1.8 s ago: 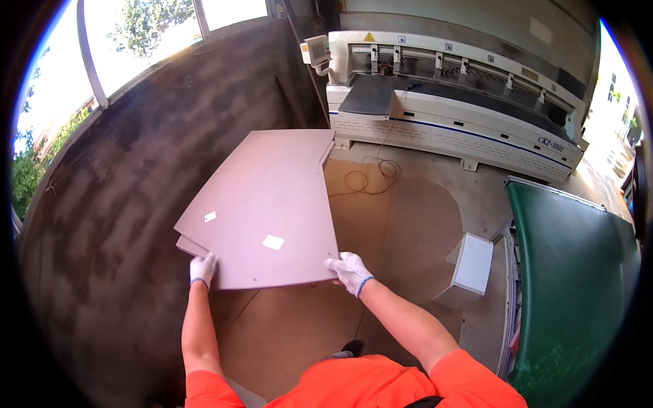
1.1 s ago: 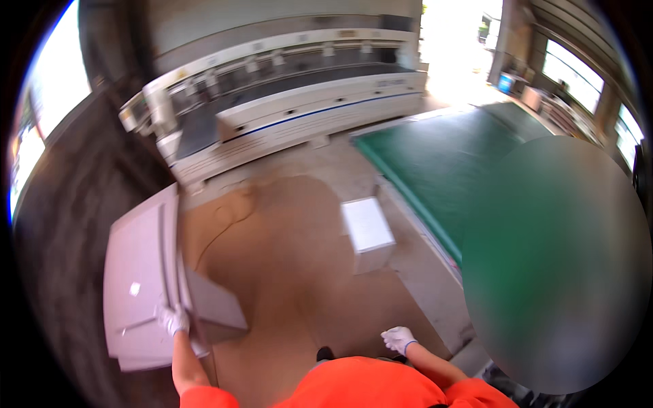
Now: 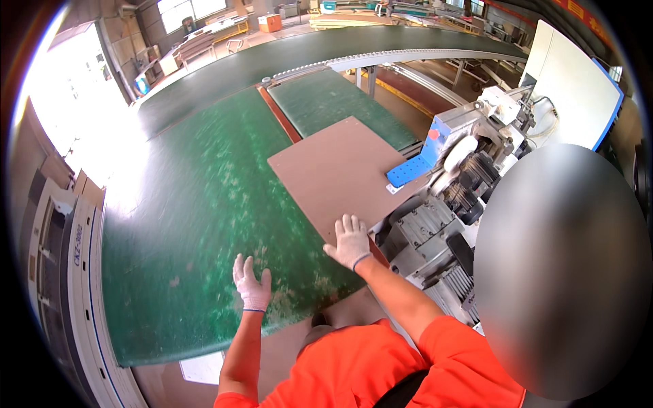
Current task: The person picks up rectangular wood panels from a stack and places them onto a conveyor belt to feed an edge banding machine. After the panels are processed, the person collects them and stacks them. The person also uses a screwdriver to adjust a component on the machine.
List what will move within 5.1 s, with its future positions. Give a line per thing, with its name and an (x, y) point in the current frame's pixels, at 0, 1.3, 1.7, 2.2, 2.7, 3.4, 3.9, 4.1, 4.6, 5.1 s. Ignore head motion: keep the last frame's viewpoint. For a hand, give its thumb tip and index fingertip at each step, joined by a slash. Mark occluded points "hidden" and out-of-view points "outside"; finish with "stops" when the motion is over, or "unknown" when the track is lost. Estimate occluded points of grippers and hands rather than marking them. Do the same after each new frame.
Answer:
square pinkish-brown wood panel: (342, 175) (294, 255) (284, 329) hidden hidden hidden hidden hidden hidden hidden
square pinkish-brown wood panel: hidden hidden hidden hidden hidden hidden (404, 137) (404, 137) (404, 137) (366, 165)
left hand: (265, 272)/(249, 257) (306, 319)/(303, 316) (298, 386)/(293, 368) unknown
right hand: (331, 245)/(342, 223) (355, 289)/(355, 292) (343, 335)/(334, 335) outside unknown

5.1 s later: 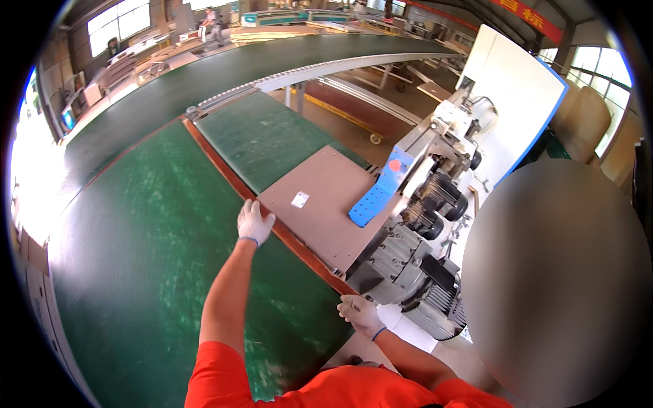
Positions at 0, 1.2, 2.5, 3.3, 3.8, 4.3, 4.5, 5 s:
square pinkish-brown wood panel: (326, 206) (348, 378) hidden hidden hidden hidden hidden hidden
left hand: (272, 217)/(256, 203) outside unknown
right hand: (341, 308)/(341, 300) (391, 377)/(383, 374) outside outside (363, 354)/(361, 357) (319, 325)/(316, 322) (320, 319)/(317, 314) (326, 290)/(327, 283)

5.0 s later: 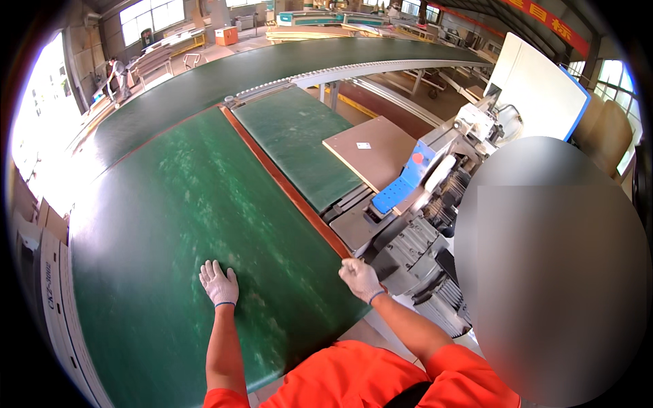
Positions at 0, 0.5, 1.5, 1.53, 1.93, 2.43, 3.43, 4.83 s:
square pinkish-brown wood panel: (375, 153) (355, 173) (330, 221) (330, 223) (294, 244) (245, 222) (163, 300) (163, 300)
left hand: (229, 270)/(214, 262) (237, 273)/(222, 262) (324, 295)/(303, 285) (329, 296)/(308, 285) (342, 297)/(328, 279) (220, 347)/(208, 344) outside unknown
right hand: (343, 271)/(344, 265) (357, 242)/(367, 224) (354, 288)/(353, 270) (354, 288)/(354, 272) (345, 266)/(344, 260) (316, 208)/(325, 193) outside unknown

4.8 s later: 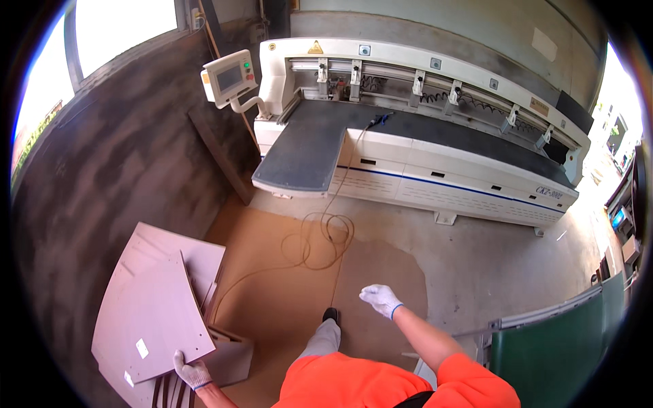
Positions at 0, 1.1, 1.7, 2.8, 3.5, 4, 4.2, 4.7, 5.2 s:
square pinkish-brown wood panel: (158, 318) (336, 116) (342, 108) stops
blue air blow gun with hose: (379, 120) (379, 120) (383, 122) (382, 75) (453, 168) (419, 207) (428, 238) (405, 299) (391, 407)
left hand: (176, 348)/(179, 339) (333, 137)/(332, 137) (341, 139)/(329, 131) (342, 135)/(327, 126) (346, 154)/(335, 146) (381, 160)/(384, 169) (391, 180)/(390, 187) (399, 251)/(397, 254) (431, 344)/(427, 349)
right hand: (363, 295)/(364, 296) (430, 183)/(429, 186) (381, 129)/(389, 125) (381, 78)/(384, 74) (446, 169)/(449, 176) (421, 214)/(423, 216) (423, 245)/(424, 247) (395, 306)/(401, 306) (380, 405)/(380, 406)

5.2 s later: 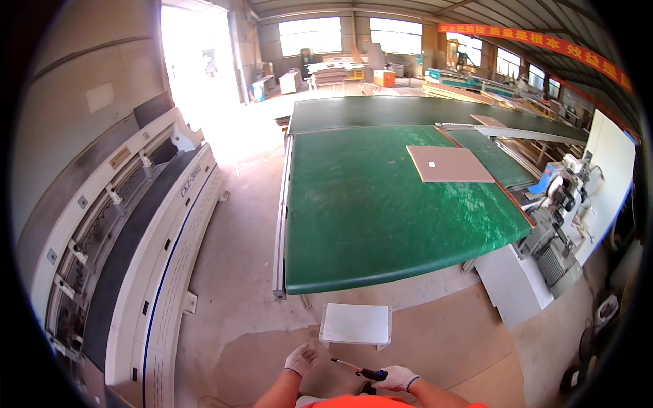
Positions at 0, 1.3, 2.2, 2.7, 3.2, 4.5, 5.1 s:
blue air blow gun with hose: (372, 374) outside (178, 375) (151, 340) (124, 328) (116, 343) (81, 334)
left hand: (301, 346)/(307, 347) outside outside (183, 403)/(189, 405) (119, 378)/(118, 385) outside unknown
right hand: (371, 386)/(374, 381) outside (182, 380)/(189, 376) (154, 347)/(160, 346) (124, 332)/(131, 328) (115, 347)/(123, 346) (81, 339)/(83, 335)

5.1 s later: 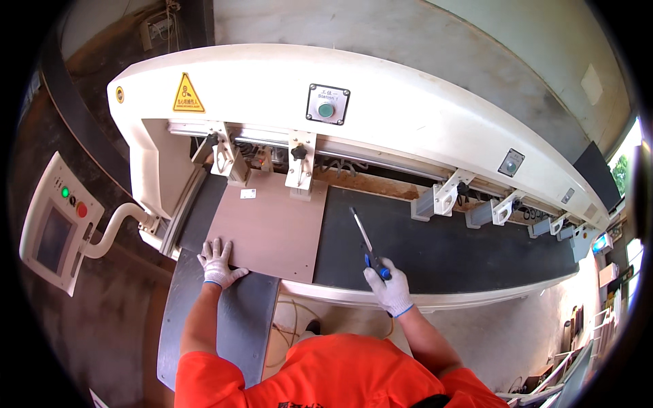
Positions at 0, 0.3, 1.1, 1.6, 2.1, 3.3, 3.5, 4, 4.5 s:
blue air blow gun with hose: (375, 265) (364, 202) (441, 321) (372, 318) (395, 345) (391, 306) (401, 281) (389, 275) (377, 268)
left hand: (249, 274)/(228, 242) (254, 274)/(235, 246) (279, 280)/(262, 255) (283, 276)/(262, 255) (333, 332)/(315, 326) outside outside/(367, 407) (390, 400)/(391, 400) (394, 391)/(393, 392)
right hand: (367, 271)/(374, 264) (353, 213)/(366, 205) (431, 317)/(426, 327) (381, 330)/(380, 325) (401, 353)/(399, 348) (375, 317)/(382, 317) (387, 290)/(386, 285) (365, 260)/(372, 266) (369, 266)/(373, 271)

